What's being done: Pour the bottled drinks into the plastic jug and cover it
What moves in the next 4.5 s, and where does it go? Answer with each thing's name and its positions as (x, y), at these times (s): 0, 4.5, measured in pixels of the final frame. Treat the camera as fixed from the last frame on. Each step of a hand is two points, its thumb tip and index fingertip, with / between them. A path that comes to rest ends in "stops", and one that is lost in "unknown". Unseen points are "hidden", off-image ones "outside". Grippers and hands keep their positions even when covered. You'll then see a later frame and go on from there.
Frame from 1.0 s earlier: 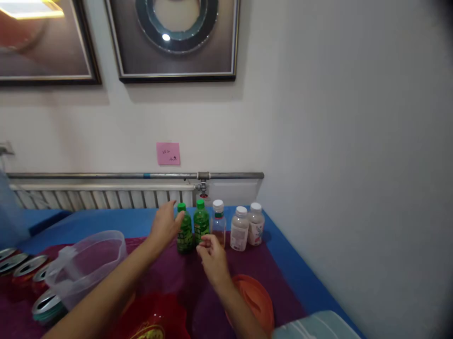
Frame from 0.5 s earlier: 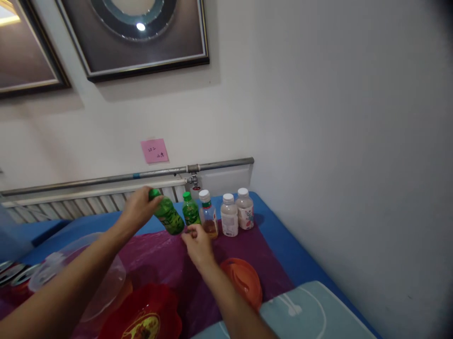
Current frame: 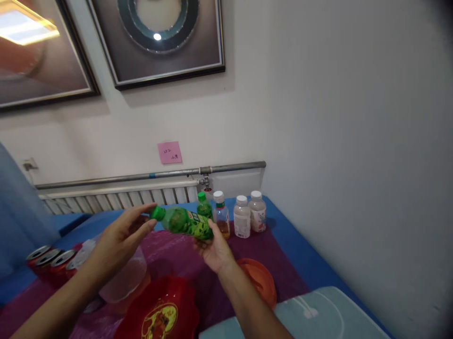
green plastic bottle: (184, 222) (93, 202)
left hand: (157, 219)/(155, 205) (66, 193)/(65, 192)
right hand: (208, 217)/(199, 227) (173, 211)/(180, 211)

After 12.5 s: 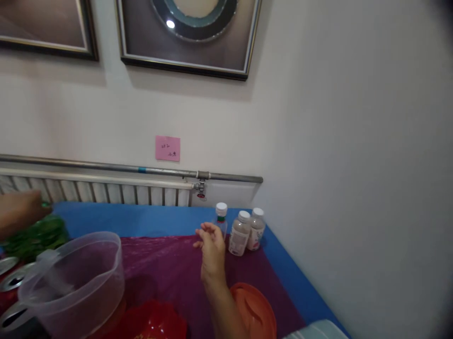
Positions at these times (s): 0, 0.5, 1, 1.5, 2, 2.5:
clear tea bottle with green neck band: (220, 224) (227, 233) (210, 231) (190, 227) (164, 233) (108, 237)
white tea bottle cap: (222, 208) (225, 208) (201, 208) (159, 208) outside outside
right hand: (199, 229)/(202, 224) (196, 234)/(198, 232) (199, 233)/(199, 234) (205, 220)/(195, 223) (191, 222)/(197, 221) (123, 214)/(167, 187)

